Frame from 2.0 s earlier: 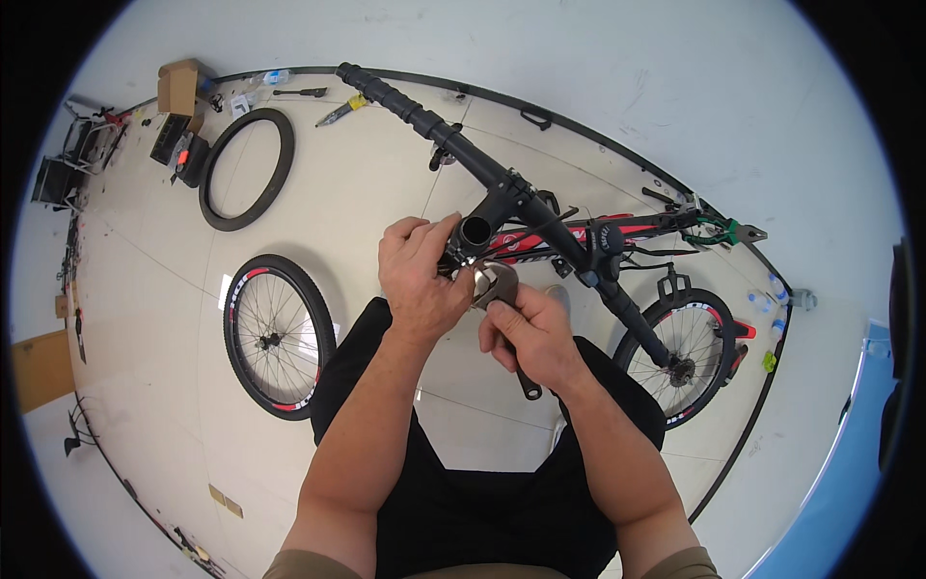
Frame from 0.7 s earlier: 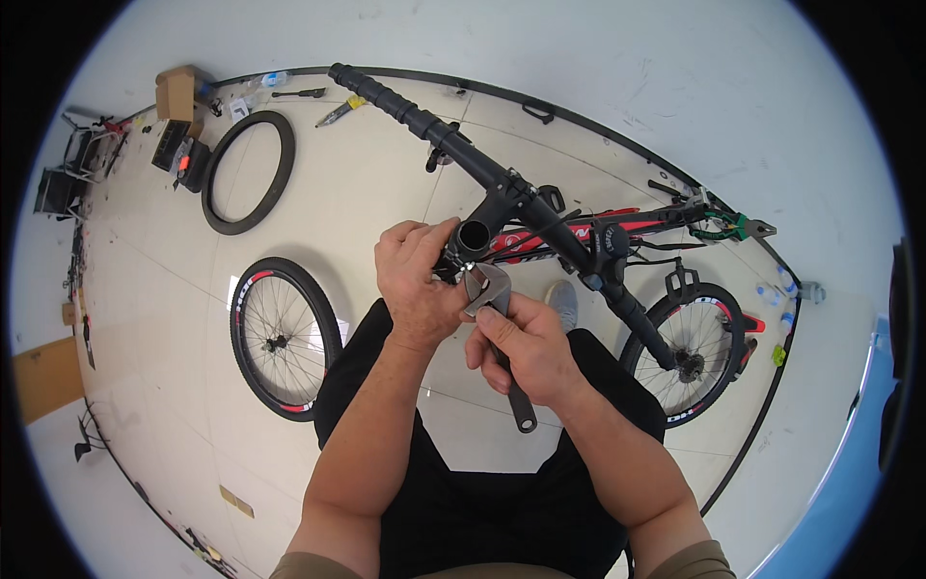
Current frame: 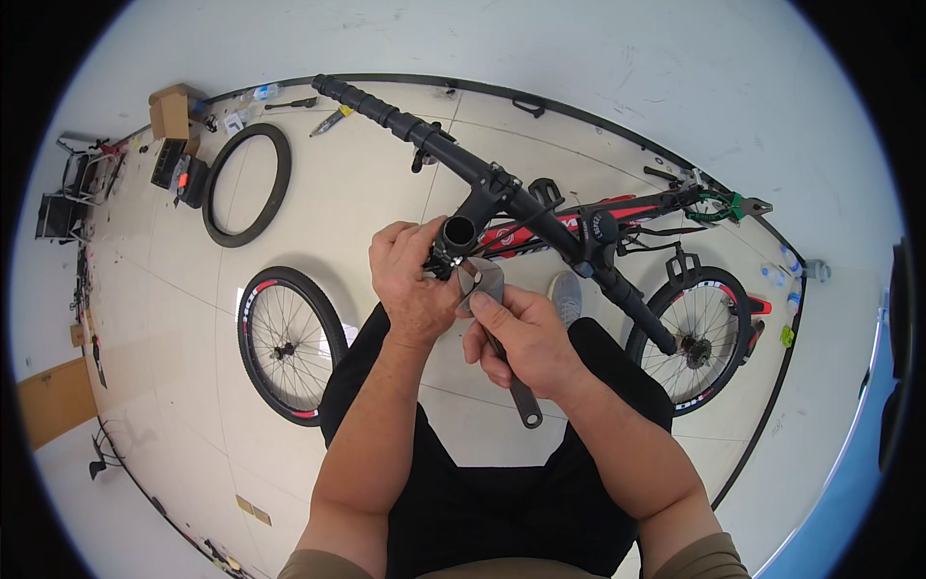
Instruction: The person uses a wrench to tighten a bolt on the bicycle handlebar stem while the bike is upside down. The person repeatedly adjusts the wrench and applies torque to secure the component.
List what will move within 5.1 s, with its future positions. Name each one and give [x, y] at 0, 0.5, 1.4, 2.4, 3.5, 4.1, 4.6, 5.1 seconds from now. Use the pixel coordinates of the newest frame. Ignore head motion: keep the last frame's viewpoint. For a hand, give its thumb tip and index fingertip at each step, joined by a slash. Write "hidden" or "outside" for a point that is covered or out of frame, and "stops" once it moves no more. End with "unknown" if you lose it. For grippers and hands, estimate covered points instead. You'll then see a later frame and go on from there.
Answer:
adjustable wrench: [502, 343] [503, 337] [513, 340] [510, 343] [510, 343] [509, 344] [503, 288] [522, 338]
left hand: [453, 262]/[446, 224] [462, 256]/[446, 223] [465, 259]/[448, 221] [457, 260]/[449, 223] [468, 259]/[448, 221] [472, 259]/[450, 221] [461, 264]/[451, 217] [465, 262]/[452, 218]
right hand: [478, 297]/[466, 320] [474, 301]/[470, 320] [480, 291]/[476, 317] [487, 295]/[467, 316] [480, 291]/[464, 316] [484, 291]/[463, 315] [480, 296]/[492, 304] [492, 301]/[481, 319]

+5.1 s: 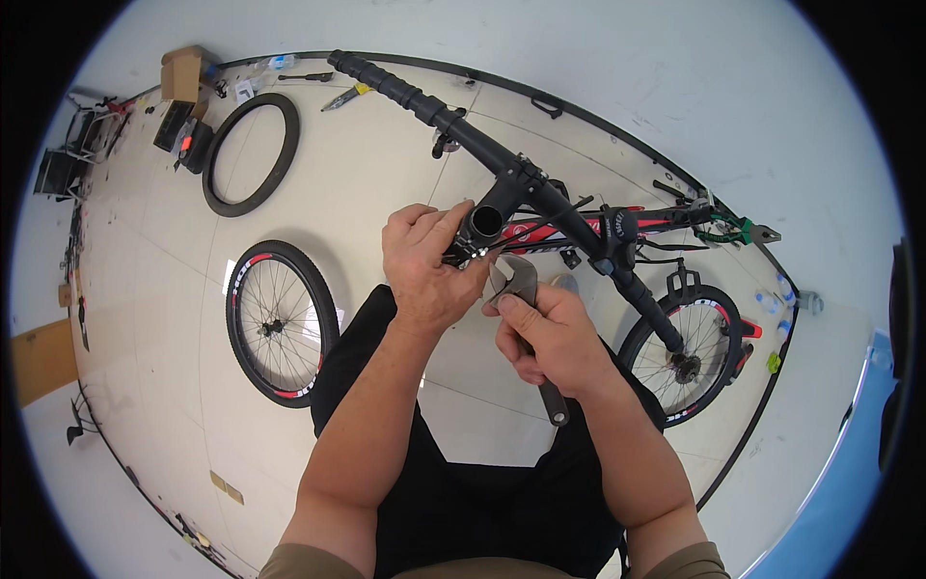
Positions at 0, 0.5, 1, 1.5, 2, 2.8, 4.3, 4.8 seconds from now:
adjustable wrench: [531, 336] [526, 338] [528, 333] [527, 333] [513, 277] [532, 288] [526, 336] [512, 279]
left hand: [477, 253]/[471, 206] [475, 252]/[469, 207] [467, 253]/[469, 205] [487, 254]/[470, 202] [495, 243]/[475, 206] [497, 243]/[478, 206] [480, 252]/[470, 204] [487, 247]/[473, 203]
right hand: [506, 296]/[490, 313] [498, 290]/[480, 313] [499, 286]/[483, 309] [498, 287]/[481, 306] [497, 290]/[506, 278] [509, 296]/[512, 295] [497, 291]/[481, 308] [502, 290]/[510, 281]

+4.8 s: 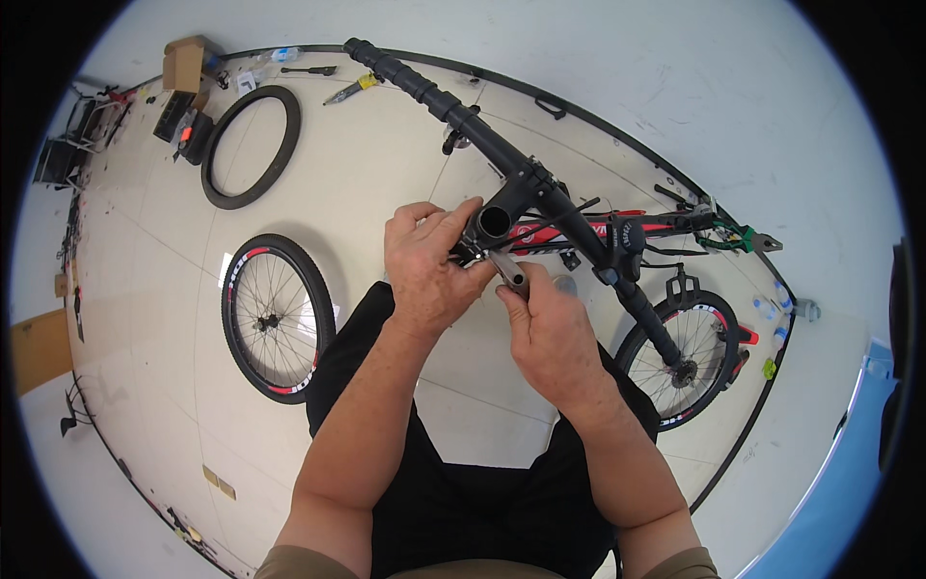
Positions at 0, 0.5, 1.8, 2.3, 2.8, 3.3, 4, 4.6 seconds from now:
adjustable wrench: [517, 281] [528, 348] [534, 334] [523, 278] [527, 284] [535, 338] [534, 342] [535, 345]
right hand: [506, 292]/[515, 282] [502, 306]/[483, 323] [502, 296]/[493, 309] [510, 289]/[514, 267] [514, 294]/[519, 259] [516, 304]/[494, 311] [512, 295]/[488, 316] [518, 295]/[488, 318]

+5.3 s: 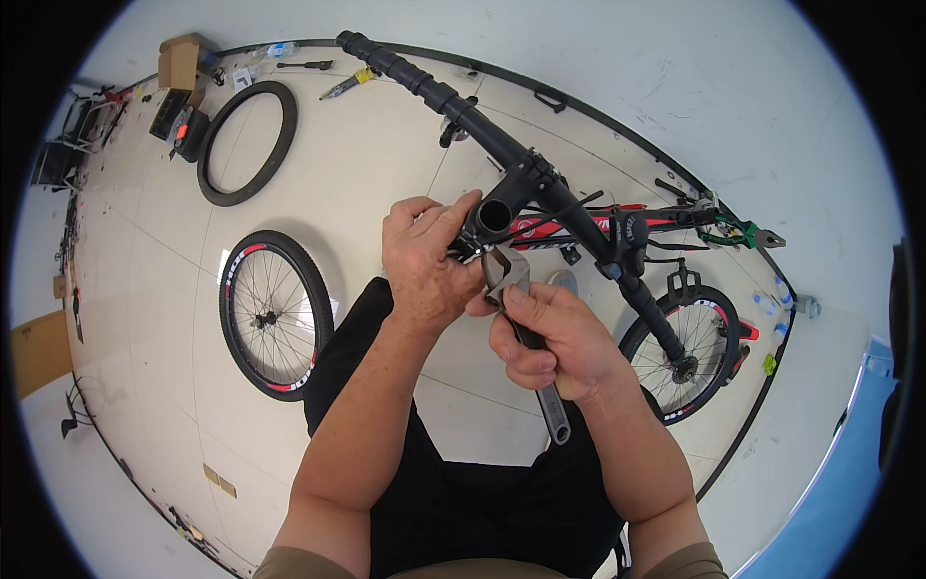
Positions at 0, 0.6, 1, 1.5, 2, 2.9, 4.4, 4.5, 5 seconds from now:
adjustable wrench: [532, 343] [533, 341] [538, 275] [559, 261] [585, 269] [534, 333] stops
left hand: [491, 243]/[477, 197] [494, 245]/[478, 196] [502, 251]/[490, 197] [517, 239]/[497, 194] [518, 239]/[499, 195] [492, 248]/[481, 200] stops
right hand: [516, 286]/[480, 308] [518, 286]/[481, 308] [520, 289]/[513, 288] [549, 272]/[556, 245] [568, 280]/[568, 264] [510, 295]/[495, 307] [528, 292]/[497, 297] stops

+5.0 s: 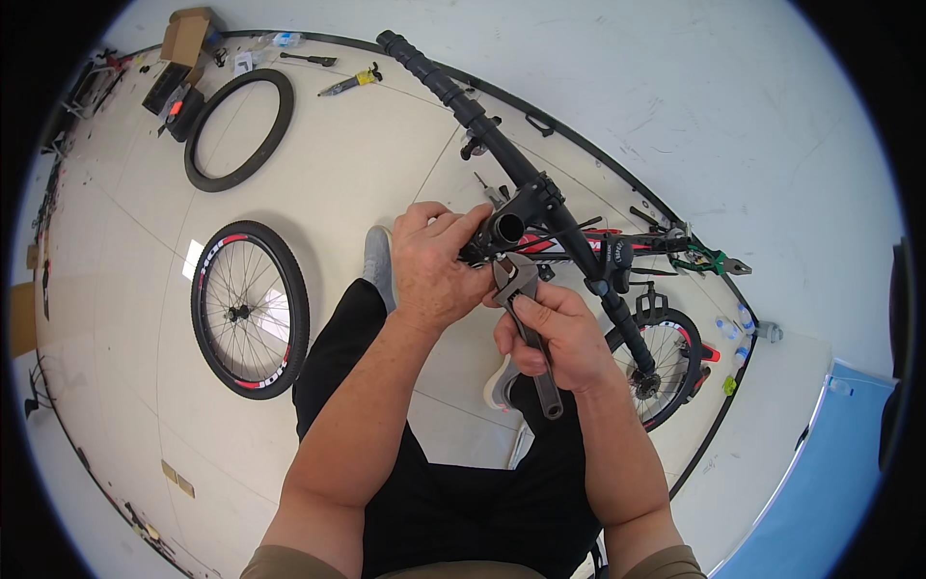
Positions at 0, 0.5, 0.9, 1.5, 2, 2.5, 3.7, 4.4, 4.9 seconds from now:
adjustable wrench: [531, 337] [524, 336] [527, 337] [530, 280] [530, 341] stops
right hand: [522, 297]/[492, 302] [502, 291]/[493, 311] [514, 300]/[498, 302] [529, 293]/[529, 266] [516, 308]/[504, 322] [513, 301]/[498, 311] stops

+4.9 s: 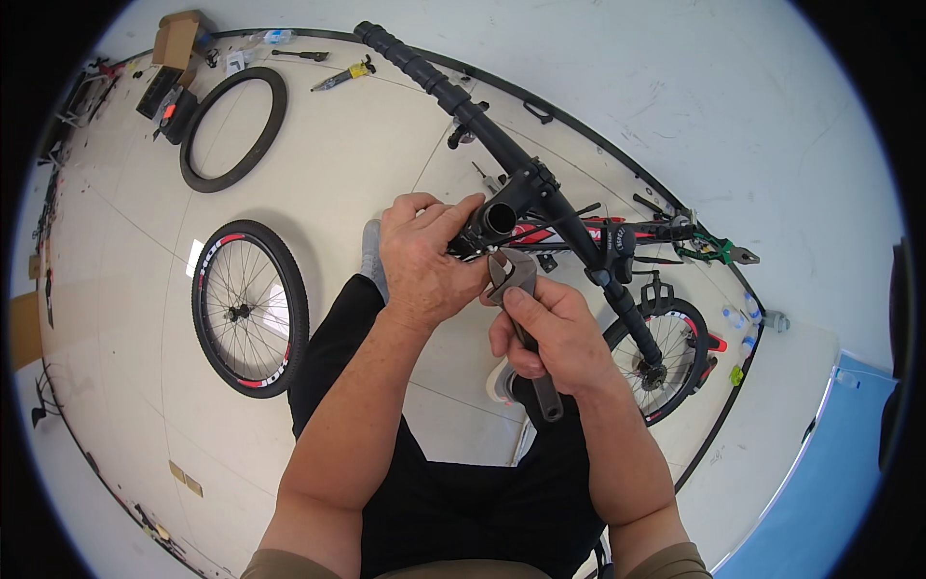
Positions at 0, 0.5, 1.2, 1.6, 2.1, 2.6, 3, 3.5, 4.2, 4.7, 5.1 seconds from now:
adjustable wrench: [528, 337] [534, 336] [527, 333] [525, 331] [526, 333] [524, 333] [526, 332] [524, 331] [522, 280] [528, 296] [527, 340]
right hand: [513, 291]/[494, 305] [520, 295]/[494, 298] [511, 289]/[495, 306] [501, 287]/[495, 307] [506, 293]/[493, 305] [500, 291]/[494, 307] [508, 289]/[489, 304] [501, 287]/[489, 306] [508, 290]/[510, 272] [509, 307]/[511, 309] [507, 305]/[484, 312]

